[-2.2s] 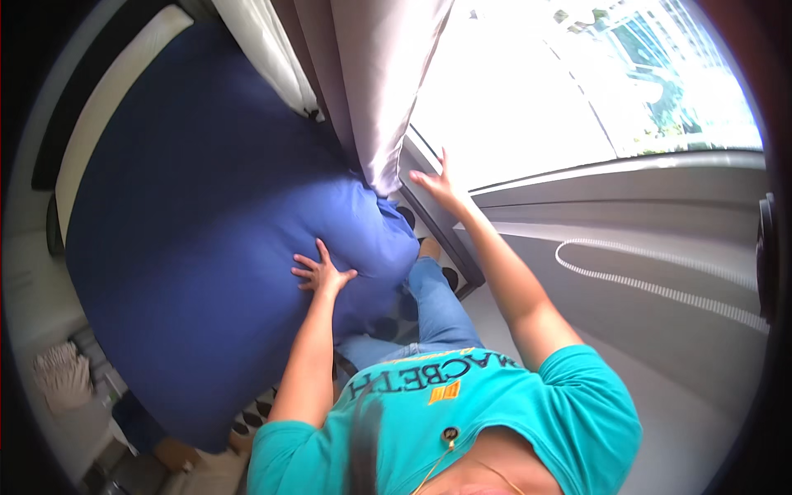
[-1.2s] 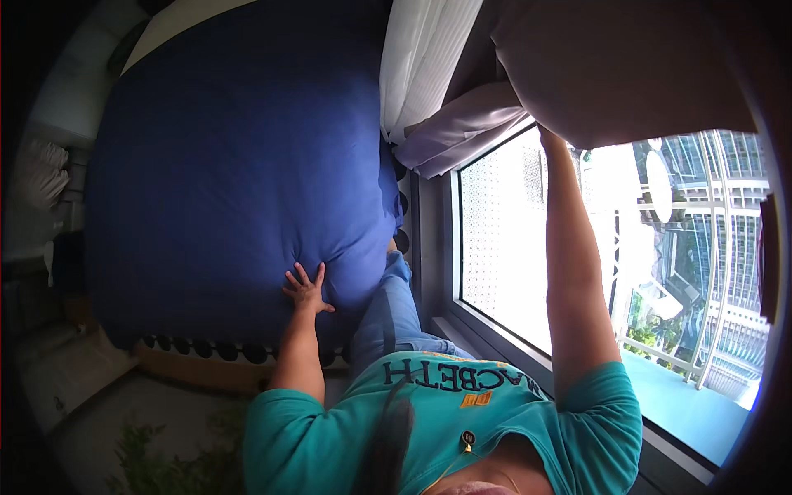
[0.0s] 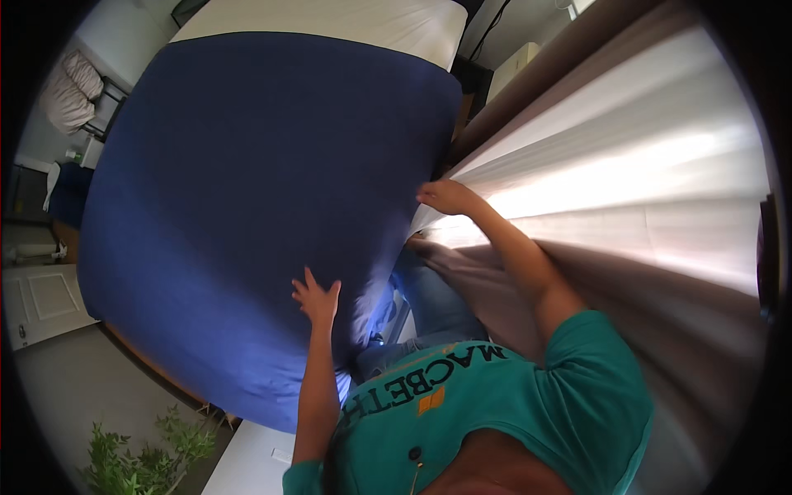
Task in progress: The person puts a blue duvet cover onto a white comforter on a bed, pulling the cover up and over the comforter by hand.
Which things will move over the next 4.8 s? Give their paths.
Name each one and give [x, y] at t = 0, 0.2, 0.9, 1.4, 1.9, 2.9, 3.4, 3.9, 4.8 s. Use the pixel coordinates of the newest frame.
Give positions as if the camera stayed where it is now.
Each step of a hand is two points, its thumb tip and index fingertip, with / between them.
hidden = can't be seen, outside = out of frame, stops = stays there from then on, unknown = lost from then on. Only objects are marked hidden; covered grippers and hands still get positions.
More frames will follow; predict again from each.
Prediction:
blue duvet: [254, 204] [254, 204] [254, 204] [254, 204] [254, 204] [295, 129] [312, 133] [361, 127] [363, 132]
mauve curtain: [631, 316] [631, 316] [609, 327] [609, 395] hidden hidden hidden hidden hidden
white sheer curtain: [606, 179] [606, 179] [584, 355] [633, 480] hidden hidden hidden hidden hidden
left hand: [337, 287]/[305, 269] [348, 251]/[305, 238] [349, 253]/[307, 239] [349, 250]/[306, 237] [347, 261]/[304, 244] unknown
right hand: [431, 202]/[433, 192] [464, 147]/[461, 119] [466, 325]/[487, 302] [465, 351]/[468, 349] [481, 298]/[476, 299] [410, 107]/[430, 89] [412, 99]/[436, 84] [413, 89]/[435, 77] [443, 100]/[431, 106]

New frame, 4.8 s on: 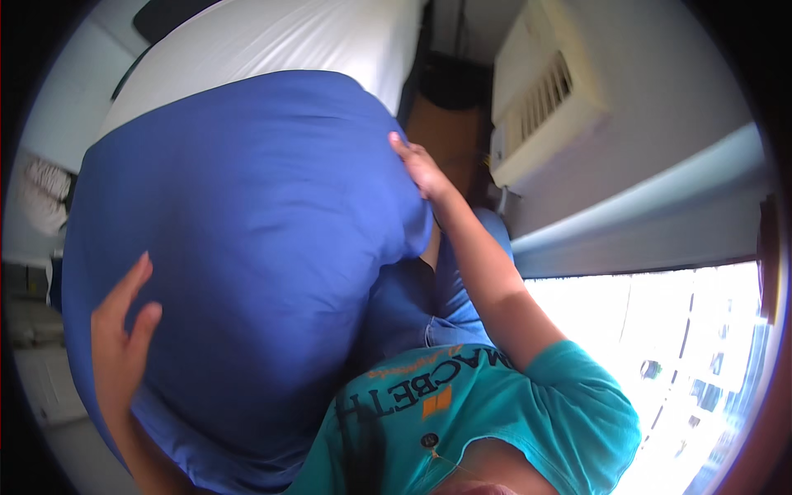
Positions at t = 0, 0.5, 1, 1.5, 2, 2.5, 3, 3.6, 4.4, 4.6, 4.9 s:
blue duvet: [241, 254] [262, 243] [222, 263] [181, 285] [192, 259] [205, 267] [235, 299] [239, 334] [245, 328] stops
left hand: [157, 307]/[145, 263] [305, 120]/[302, 95] [284, 87]/[282, 78] [302, 93]/[296, 93] [301, 210]/[292, 168] [351, 305]/[357, 248] [337, 419]/[336, 397] outside outside [302, 461]/[306, 448] [321, 425]/[328, 409]
right hand: [389, 134]/[377, 149] [390, 141]/[380, 153] [377, 98]/[368, 111] [387, 127]/[378, 148] [355, 105]/[358, 125] [377, 114]/[377, 131] [383, 101]/[383, 111] [389, 88]/[392, 93] [389, 94]/[388, 99] [386, 96]/[385, 108] [381, 98]/[379, 112]

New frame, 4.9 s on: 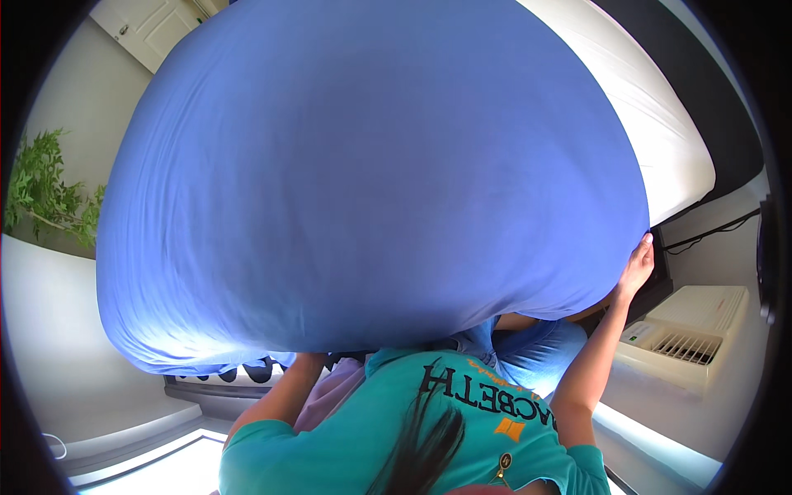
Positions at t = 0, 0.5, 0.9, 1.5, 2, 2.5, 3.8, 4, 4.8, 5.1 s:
blue duvet: [365, 186] [385, 219] [383, 220] [386, 212] [376, 236] [374, 216] [403, 198] [402, 198] [379, 211] [388, 202]
left hand: [311, 309]/[329, 307] [311, 301]/[329, 299] [301, 345]/[317, 343] [267, 335]/[280, 330] [236, 345]/[237, 338] [352, 313]/[358, 308] [331, 316]/[341, 312] [334, 319]/[344, 317] [307, 331]/[318, 331] [335, 337]/[347, 339]
right hand: [648, 235]/[633, 235] [598, 280]/[584, 270] [560, 275]/[562, 269] [574, 284]/[556, 281] [604, 304]/[590, 287] [569, 265]/[562, 262] [580, 284]/[574, 271] [574, 270]/[568, 258] [569, 261]/[566, 252] [560, 258]/[568, 255]

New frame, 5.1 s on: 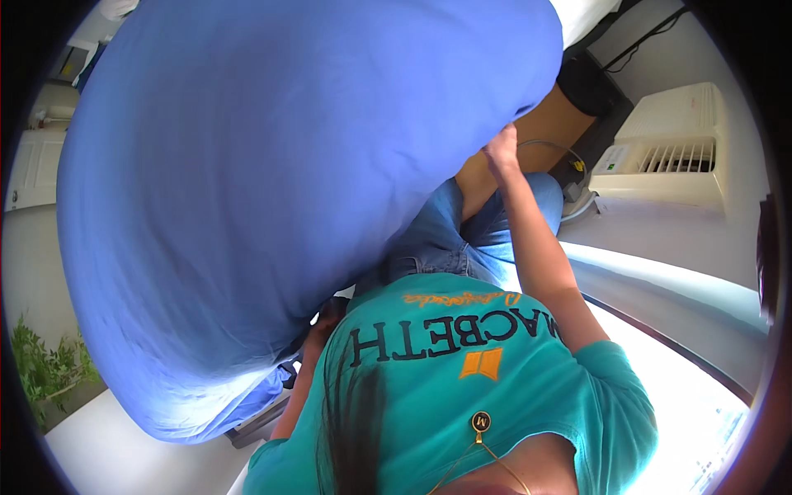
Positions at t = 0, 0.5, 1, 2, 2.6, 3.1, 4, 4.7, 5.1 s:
blue duvet: [272, 167] [268, 165] [254, 157] [248, 155] [276, 113] [270, 127] [265, 181] [258, 153] [274, 157]
left hand: [310, 315]/[324, 309] [285, 306]/[301, 293] [370, 240]/[353, 218] [388, 216]/[376, 190] [454, 173]/[453, 142] [445, 175]/[448, 142] [356, 255]/[342, 234] [383, 228]/[369, 193] [263, 310]/[302, 233]
right hand: [478, 117]/[487, 110] [465, 151]/[468, 135] [456, 139]/[449, 109] [407, 196]/[402, 171] [490, 137]/[482, 112] [464, 141]/[465, 118] [408, 212]/[397, 195] [401, 210]/[387, 187] [451, 207]/[437, 196]

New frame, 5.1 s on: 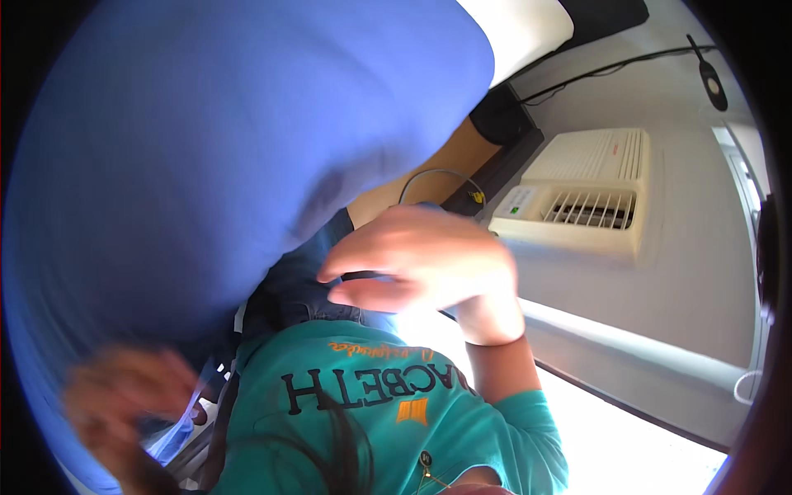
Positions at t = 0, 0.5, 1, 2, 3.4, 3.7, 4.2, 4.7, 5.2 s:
blue duvet: [204, 173] [204, 173] [204, 173] [204, 173] [138, 148] [136, 155] [141, 153] [142, 155] [128, 158]
left hand: [177, 411]/[202, 328] [178, 268]/[170, 185] [221, 279]/[218, 206] outside [198, 391]/[192, 366] [178, 415]/[170, 394] [155, 418]/[158, 406] [150, 439]/[149, 420] [147, 425]/[161, 420]
right hand: [358, 281]/[344, 262] [339, 40]/outside [348, 70]/[379, 33] [360, 44]/[377, 8] [284, 414]/[283, 393] [223, 357]/[246, 357] [196, 333]/[201, 344] [228, 321]/[241, 325] [233, 355]/[219, 325]

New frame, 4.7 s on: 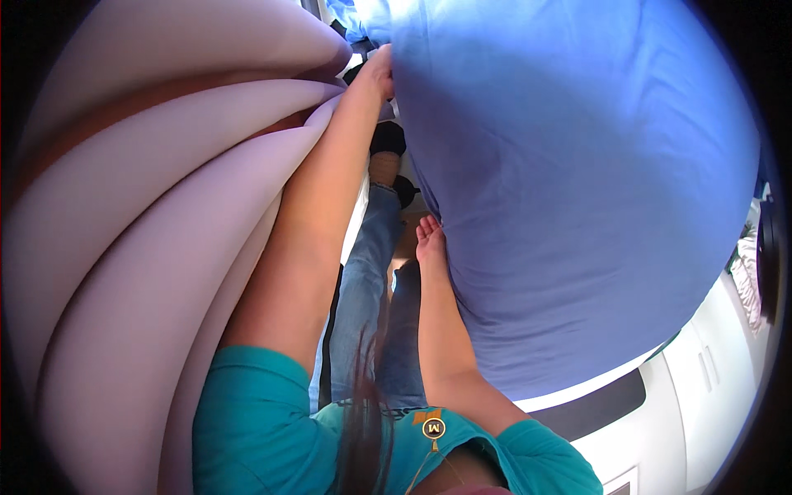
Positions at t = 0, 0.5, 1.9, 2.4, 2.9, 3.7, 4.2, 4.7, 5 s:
blue duvet: [575, 186] [581, 176] [589, 194] [585, 193] [582, 200] [581, 217] [592, 198] [716, 268] [716, 268]
mauve curtain: [161, 210] [161, 210] [161, 210] [161, 210] [161, 210] [161, 210] [161, 210] [62, 243] [64, 324]
white sheer curtain: [358, 171] [358, 171] [358, 171] [358, 171] [358, 171] [358, 171] [358, 171] [358, 171] [314, 296]
left hand: [407, 34]/[423, 44] [414, 16]/[397, 21] [440, 138]/[444, 135] [442, 160]/[448, 155] [438, 186]/[447, 178] [434, 233]/[450, 226] [444, 225]/[450, 214] [274, 203]/[267, 146] [282, 230]/[276, 211]
right hand: [444, 218]/[433, 216] [429, 229]/[449, 222] [430, 196]/[457, 184] [430, 186]/[459, 169] [416, 250]/[448, 231] [425, 267]/[456, 254] [416, 265]/[443, 244] [568, 135]/[615, 130] unknown

